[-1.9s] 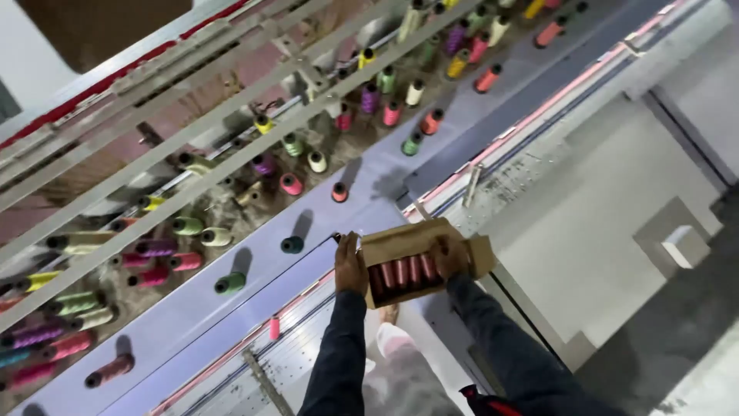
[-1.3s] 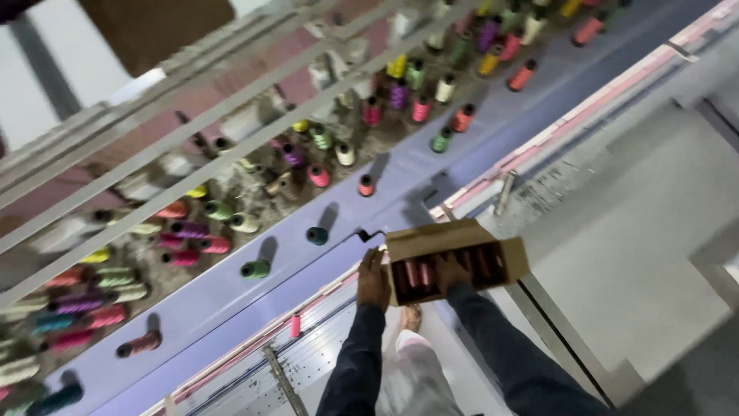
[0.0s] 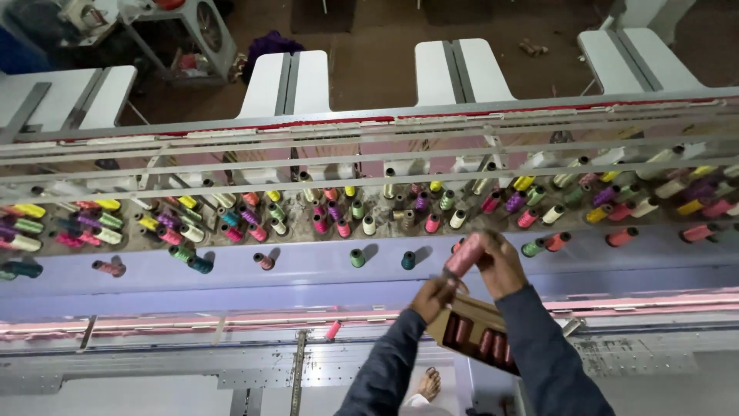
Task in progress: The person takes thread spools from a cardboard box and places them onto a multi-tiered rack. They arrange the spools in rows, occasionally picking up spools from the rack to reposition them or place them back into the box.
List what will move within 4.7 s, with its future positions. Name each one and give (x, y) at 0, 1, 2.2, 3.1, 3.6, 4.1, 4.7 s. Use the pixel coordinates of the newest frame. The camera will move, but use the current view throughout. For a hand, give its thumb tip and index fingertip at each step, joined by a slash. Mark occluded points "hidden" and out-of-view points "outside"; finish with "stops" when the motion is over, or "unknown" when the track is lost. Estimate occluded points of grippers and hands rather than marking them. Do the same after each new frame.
dusty pink thread spool: (463, 257) (403, 253) (338, 275) (324, 189) stops
orange thread spool: (416, 191) (416, 191) (321, 179) (227, 168) (232, 191) (238, 211) (260, 227)
left hand: (458, 281)/(463, 292) (333, 276)/(332, 273) (341, 190)/(345, 194) (272, 232)/(266, 222) (282, 233)/(275, 233) (290, 235)/(294, 242) (292, 212)/(301, 216)
right hand: (480, 232)/(477, 232) (411, 243)/(407, 248) (350, 278)/(350, 281) (328, 192)/(334, 191) (306, 246)/(316, 234) (276, 257)/(274, 268) (287, 259)/(302, 260)

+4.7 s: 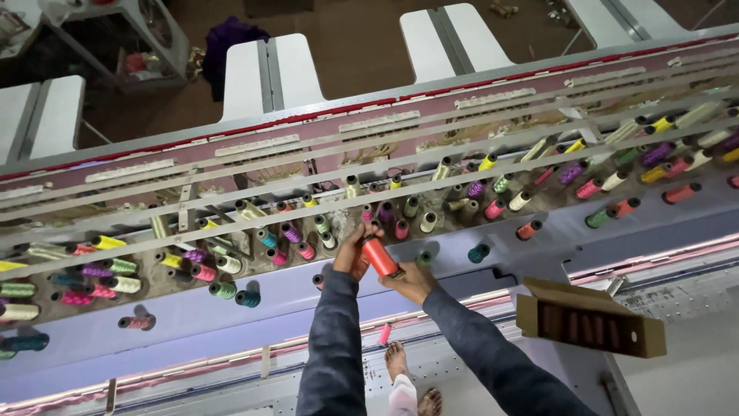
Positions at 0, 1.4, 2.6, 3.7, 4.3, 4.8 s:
orange thread spool: (380, 257) (495, 268) (389, 233) (384, 249) (471, 346) (500, 294)
left hand: (363, 224)/(372, 226) (337, 228)/(342, 227) (343, 265)/(347, 271) (352, 240)/(358, 249) (333, 243)/(342, 246) (335, 246)/(342, 250)
right hand: (379, 281)/(389, 278) (512, 275)/(507, 269) (400, 238)/(404, 219) (378, 256)/(383, 231) (447, 348)/(446, 340) (499, 263)/(496, 264)

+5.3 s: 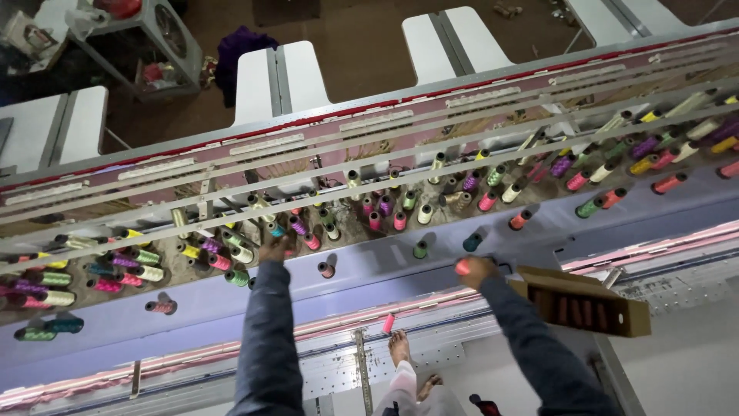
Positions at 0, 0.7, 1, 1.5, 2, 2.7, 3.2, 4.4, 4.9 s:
orange thread spool: (466, 268) (401, 361) (406, 337) (380, 306) (405, 268) (392, 253) (386, 241) stops
dusty pink thread spool: (327, 269) (327, 269) (327, 269) (327, 269) (327, 269) (327, 269) (327, 269) (323, 268) (283, 285)
left hand: (293, 235)/(287, 232) (394, 329)/(401, 330) (375, 325)/(375, 331) (378, 320)/(378, 318) (355, 319)/(355, 307) (356, 339)/(360, 327) (392, 324)/(397, 314) (274, 327)/(281, 319) (262, 293)/(261, 283)
right hand: (455, 288)/(460, 278) (401, 374)/(394, 364) (392, 336)/(396, 323) (374, 318)/(378, 309) (392, 263)/(403, 266) (402, 265)/(396, 242) (441, 286)/(437, 268) (322, 275)/(324, 262) (300, 291)/(305, 284)

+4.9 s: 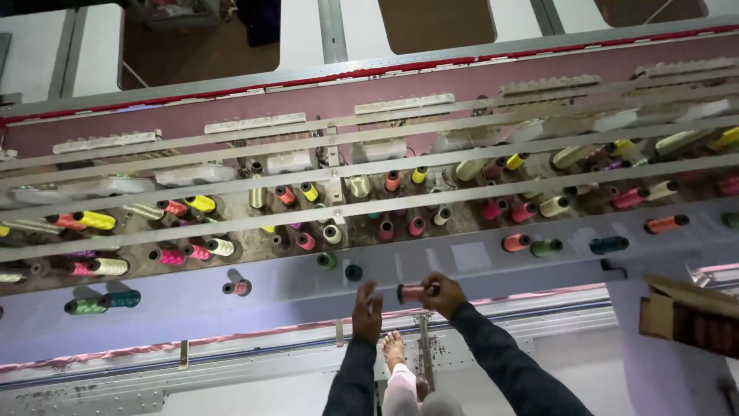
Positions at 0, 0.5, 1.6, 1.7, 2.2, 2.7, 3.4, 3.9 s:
dusty pink thread spool: (415, 294) (451, 288) (476, 274) (481, 276) (482, 273) (456, 273) (422, 247) (398, 181)
orange thread spool: (393, 181) (393, 181) (393, 181) (393, 181) (393, 181) (388, 184) (382, 181) (370, 238)
left hand: (379, 296)/(372, 283) (426, 306)/(436, 315) (437, 310)/(441, 320) (437, 323)/(439, 334) (366, 300)/(357, 289) (404, 179)/(405, 173) (396, 188)/(392, 180) (384, 256)/(372, 230)
right hand: (421, 296)/(427, 289) (450, 291)/(452, 272) (469, 268)/(471, 252) (477, 263)/(474, 252) (488, 265)/(482, 253) (464, 287)/(463, 276) (424, 257)/(429, 255) (396, 186)/(398, 178)

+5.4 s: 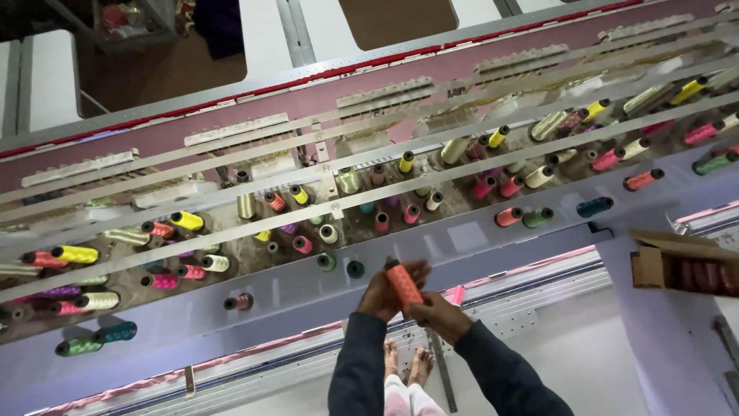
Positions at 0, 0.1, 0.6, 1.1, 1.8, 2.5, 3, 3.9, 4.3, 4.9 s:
orange thread spool: (403, 285) (410, 292) (486, 270) (403, 241) (392, 245) (440, 295) (517, 268) (453, 331) (427, 310) (420, 240)
left hand: (388, 263)/(400, 258) (385, 251)/(396, 248) (361, 260)/(372, 266) (370, 262)/(376, 270) (370, 216)/(378, 226) (344, 240)/(343, 244) (288, 268)/(288, 270) (425, 312)/(427, 321) (414, 319)/(414, 307) (396, 306)/(391, 291)
right hand: (407, 310)/(405, 308) (413, 319)/(413, 311) (500, 252)/(496, 256) (412, 248)/(413, 231) (400, 221)/(388, 201) (419, 293)/(415, 279) (503, 276)/(511, 263) (433, 335)/(437, 329) (425, 317)/(424, 307) (410, 246)/(417, 236)

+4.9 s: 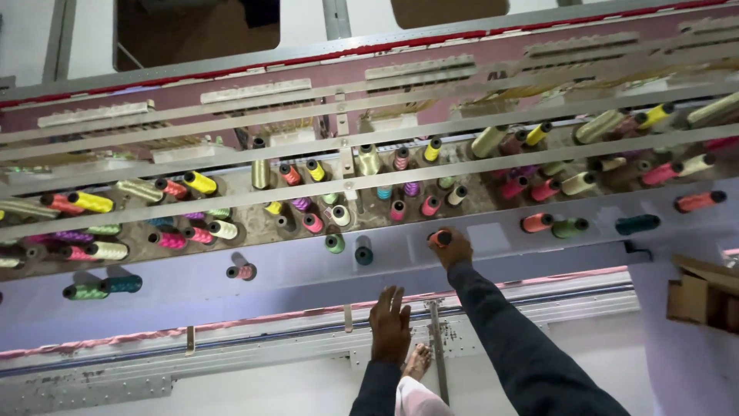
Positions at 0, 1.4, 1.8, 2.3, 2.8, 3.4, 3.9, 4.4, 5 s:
dusty pink thread spool: (241, 272) (241, 272) (262, 273) (247, 303) (270, 292) (353, 282) (379, 282) (302, 278) (316, 309)
left hand: (406, 306)/(403, 289) (228, 319)/(231, 302) (213, 316)/(218, 296) (236, 295)/(248, 283) (251, 314)/(256, 324) (243, 320)/(240, 332) (258, 314)/(252, 325) (286, 270)/(288, 257) (307, 180)/(303, 170)
right hand: (429, 244)/(437, 234) (267, 290)/(249, 263) (267, 282)/(264, 268) (241, 311)/(247, 309) (266, 306)/(272, 285) (360, 274)/(353, 266) (382, 286)/(396, 273) (307, 282)/(307, 266) (323, 314)/(324, 305)

